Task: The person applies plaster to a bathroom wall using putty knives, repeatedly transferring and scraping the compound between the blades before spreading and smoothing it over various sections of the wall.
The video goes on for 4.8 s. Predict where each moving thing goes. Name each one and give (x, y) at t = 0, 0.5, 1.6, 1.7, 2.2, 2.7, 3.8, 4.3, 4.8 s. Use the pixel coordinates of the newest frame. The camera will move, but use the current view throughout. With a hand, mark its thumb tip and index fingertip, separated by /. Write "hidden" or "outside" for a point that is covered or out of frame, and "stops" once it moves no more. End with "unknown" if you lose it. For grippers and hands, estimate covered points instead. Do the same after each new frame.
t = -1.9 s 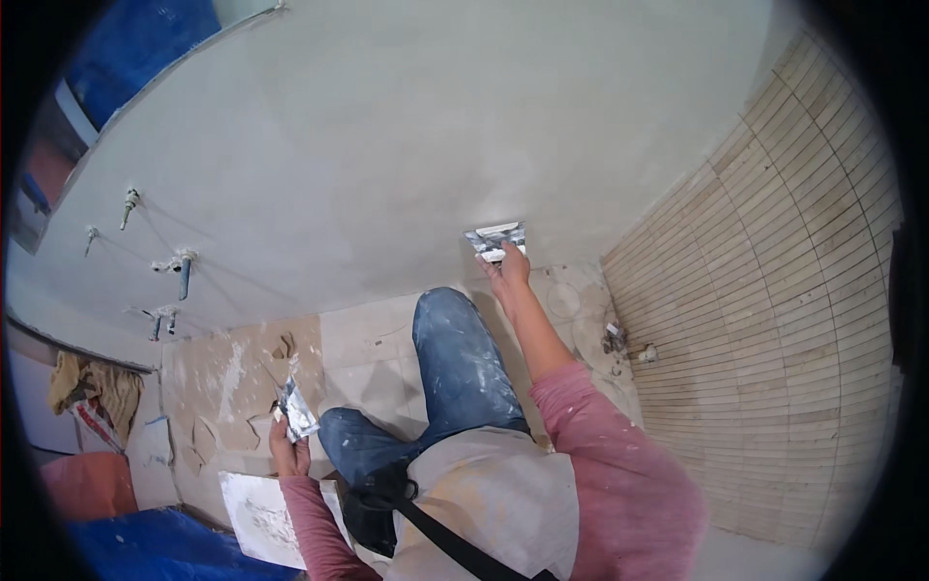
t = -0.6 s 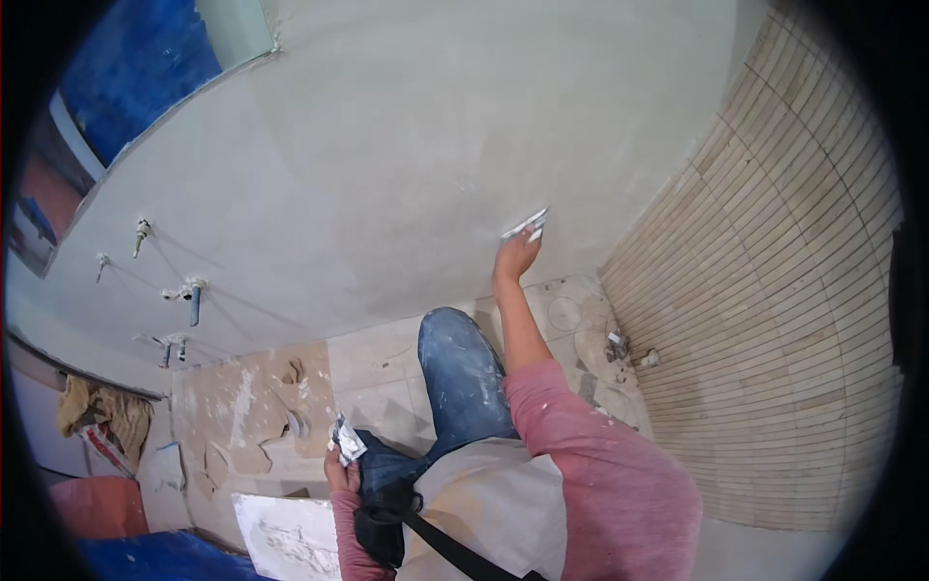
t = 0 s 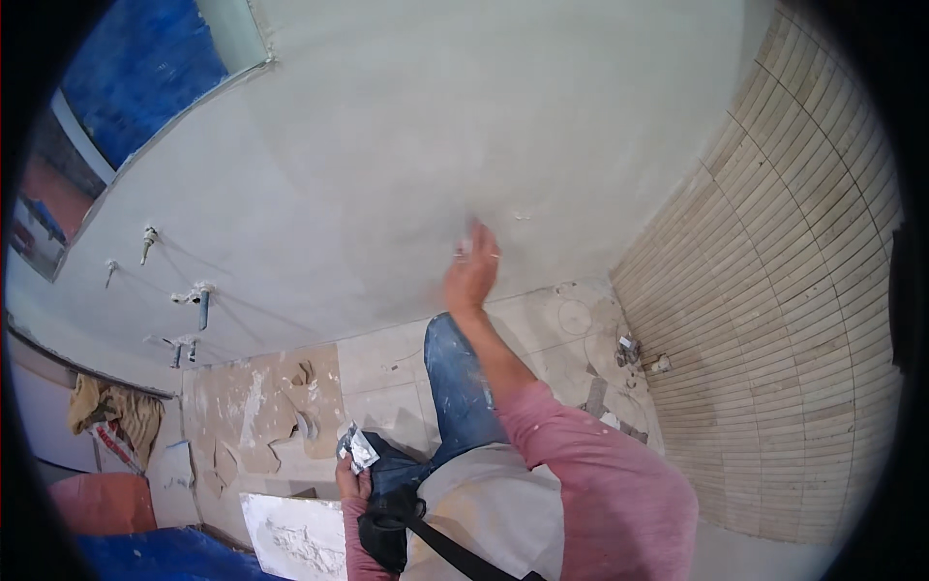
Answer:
metal putty blade with white grip: (469, 232) (532, 178) (574, 178) (572, 160) (399, 212) (570, 193) (443, 238) (535, 200) (514, 262)
right hand: (467, 241)/(484, 221) (515, 181)/(533, 181) (556, 186)/(577, 169) (554, 165)/(574, 154) (414, 227)/(410, 194) (559, 200)/(576, 183) (457, 253)/(469, 230) (539, 198)/(536, 195) (530, 254)/(520, 254)

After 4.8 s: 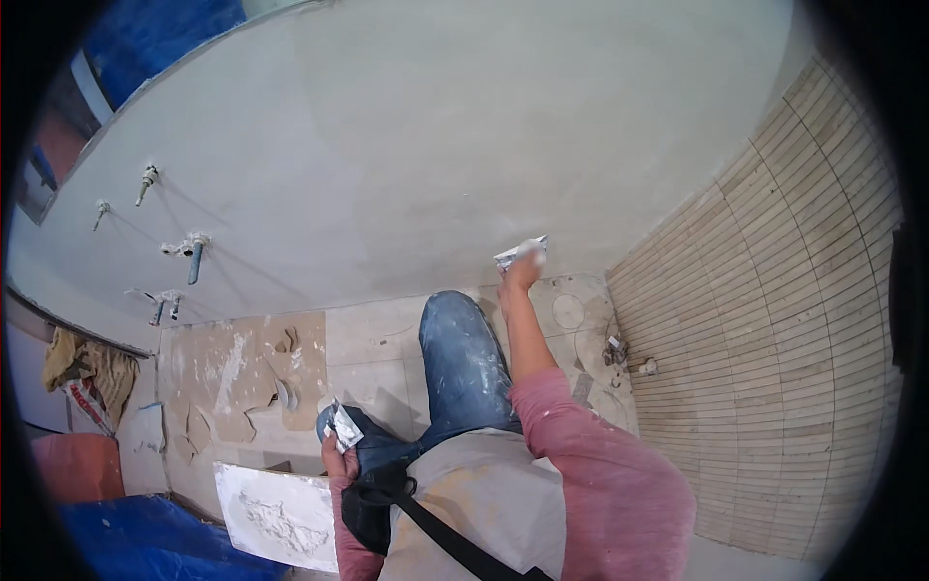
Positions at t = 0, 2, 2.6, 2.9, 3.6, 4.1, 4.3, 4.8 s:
metal putty blade with white grip: (521, 251) (493, 211) (494, 210) (523, 255) (402, 263) (375, 314) (476, 270) (544, 232)
wide plaster-covered metal putty blade: (344, 427) (340, 432) (343, 432) (344, 428) (330, 391) (332, 345) (290, 384) (295, 404)
left hand: (330, 430)/(334, 421) (326, 437)/(328, 426) (329, 435)/(332, 424) (331, 430)/(333, 420) (317, 392)/(322, 378) (306, 362)/(304, 346) (274, 397)/(277, 375) (277, 415)/(278, 398)
right hand: (539, 245)/(527, 244) (501, 219)/(519, 206) (500, 214)/(518, 204) (533, 246)/(527, 244) (412, 278)/(408, 259) (409, 338)/(376, 320) (482, 280)/(481, 265) (537, 229)/(553, 224)

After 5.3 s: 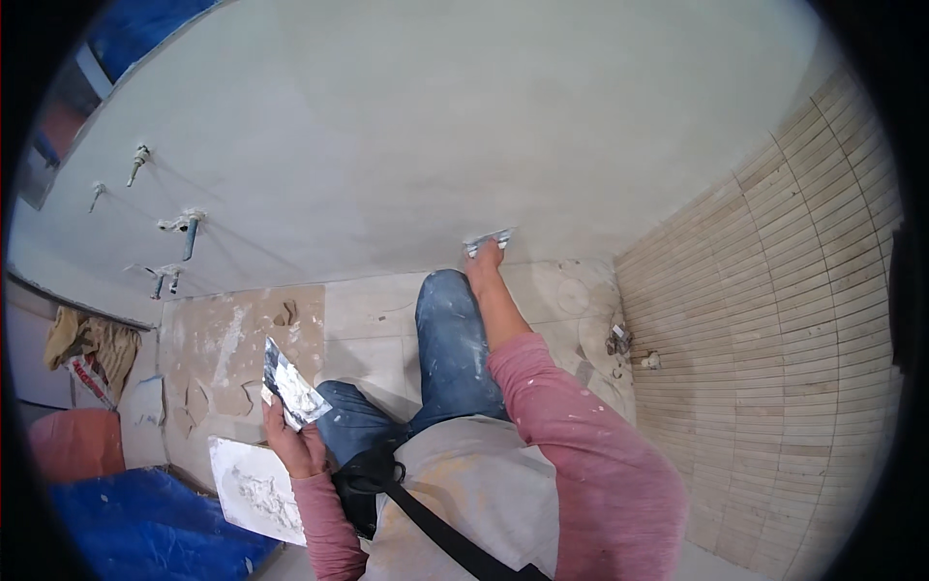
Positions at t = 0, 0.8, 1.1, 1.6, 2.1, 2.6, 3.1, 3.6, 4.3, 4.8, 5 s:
metal putty blade with white grip: (488, 241) (353, 368) (356, 329) (410, 293) (442, 261) (434, 292) stops
wide plaster-covered metal putty blade: (292, 388) (298, 364) (298, 360) (280, 395) (261, 447) (286, 434) (301, 431) (309, 426) (311, 423) (310, 428) (304, 428)
left hand: (273, 398)/(273, 378) (282, 384)/(273, 367) (284, 383)/(275, 369) (260, 414)/(256, 392) (250, 466)/(244, 447) (271, 453)/(268, 430) (282, 447)/(279, 427) (289, 440)/(288, 420) (290, 439)/(290, 421) (289, 443)/(289, 422) (284, 444)/(283, 425)
right hand: (495, 234)/(488, 233) (360, 375)/(329, 352) (371, 344)/(356, 321) (433, 274)/(409, 276) (473, 245)/(442, 243) (458, 270)/(432, 272) stops

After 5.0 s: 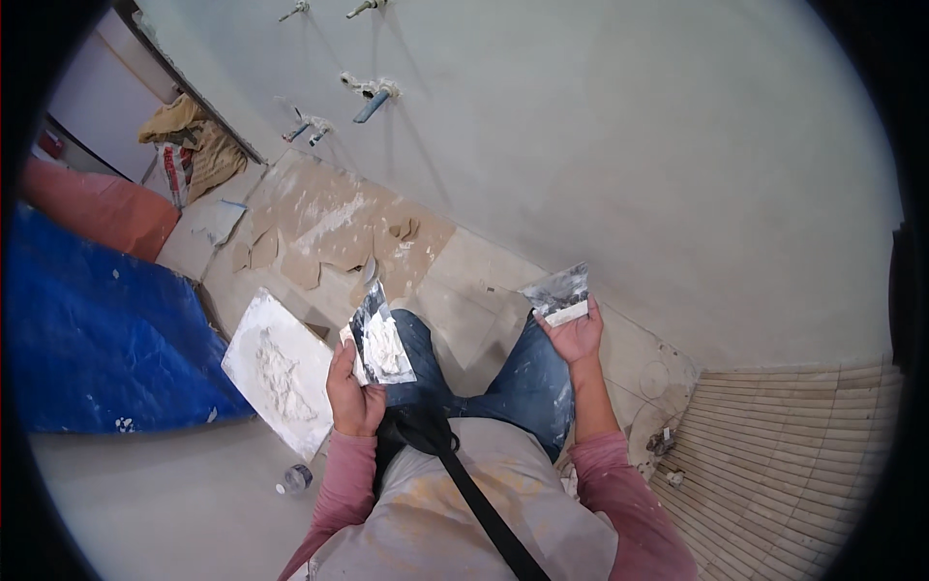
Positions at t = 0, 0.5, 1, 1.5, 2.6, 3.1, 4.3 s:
metal putty blade with white grip: (559, 295) (545, 294) (543, 296) (448, 319) (477, 311) (503, 271) (464, 235)
wide plaster-covered metal putty blade: (377, 338) (358, 334) (368, 330) (402, 332) (368, 289) (409, 313) (411, 317)
left hand: (346, 341)/(358, 323) (328, 338)/(346, 322) (335, 327)/(354, 309) (361, 310)/(377, 292) (343, 279)/(356, 267) (387, 308)/(393, 303) (391, 314)/(400, 314)
right hand: (592, 293)/(567, 279) (579, 290)/(550, 280) (579, 291)/(553, 280) (479, 374)/(450, 354) (510, 340)/(492, 321) (531, 266)/(512, 260) (466, 237)/(466, 235)

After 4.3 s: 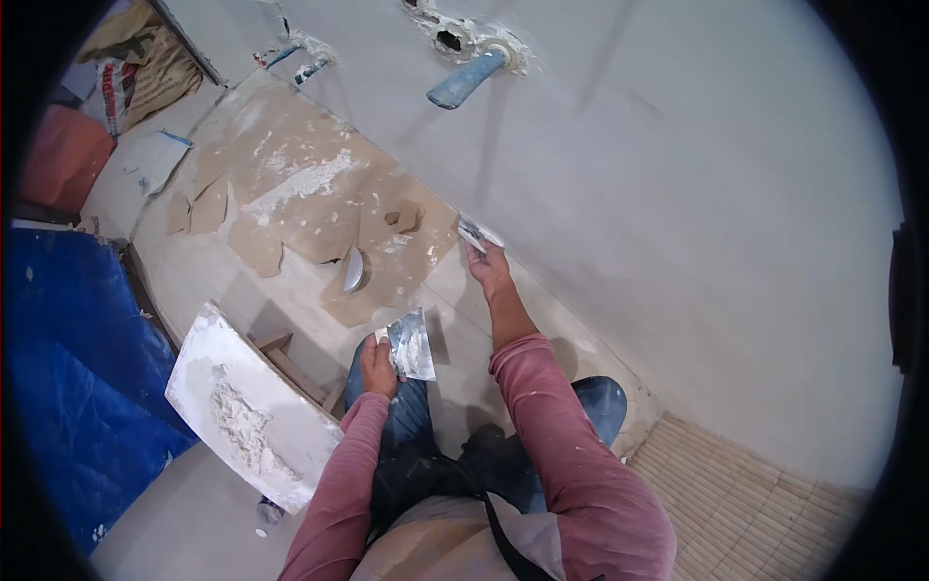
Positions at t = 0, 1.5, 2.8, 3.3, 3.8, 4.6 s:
metal putty blade with white grip: (478, 235) (483, 239) (491, 253) (502, 243) (592, 195) (501, 262)
right hand: (482, 239)/(480, 234) (492, 240)/(486, 234) (499, 255)/(495, 250) (508, 247)/(504, 242) (606, 223)/(592, 204) (509, 264)/(508, 261)

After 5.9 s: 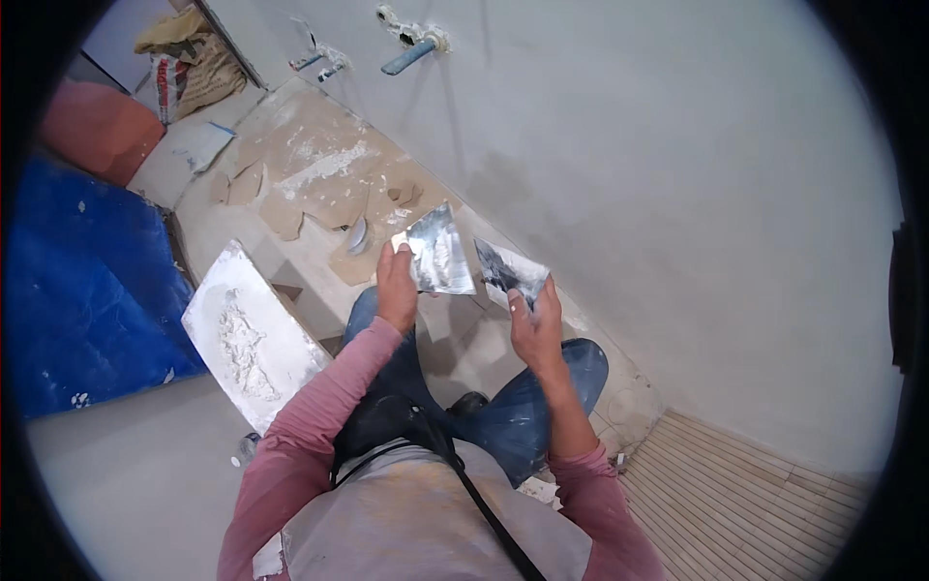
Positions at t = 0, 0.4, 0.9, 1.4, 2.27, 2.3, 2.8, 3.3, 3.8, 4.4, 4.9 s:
metal putty blade with white grip: (511, 276) (503, 280) (508, 314) (501, 300) (494, 263) (496, 262) (499, 242) (501, 233) (559, 175) (495, 243) (499, 225)
wide plaster-covered metal putty blade: (434, 253) (459, 251) (490, 228) (495, 239) (405, 288) stops
left hand: (402, 247)/(405, 239) (417, 243)/(428, 237) (446, 241)/(451, 225) (453, 259)/(453, 242) (390, 282)/(386, 282) stops
right hand: (517, 294)/(521, 269) (511, 308)/(507, 276) (532, 323)/(514, 306) (521, 306)/(501, 292) (497, 267)/(496, 260) (498, 266)/(497, 260) (501, 247)/(499, 243) (508, 235)/(506, 232) (574, 196)/(562, 185) (500, 246)/(500, 242) (506, 229)/(504, 224)

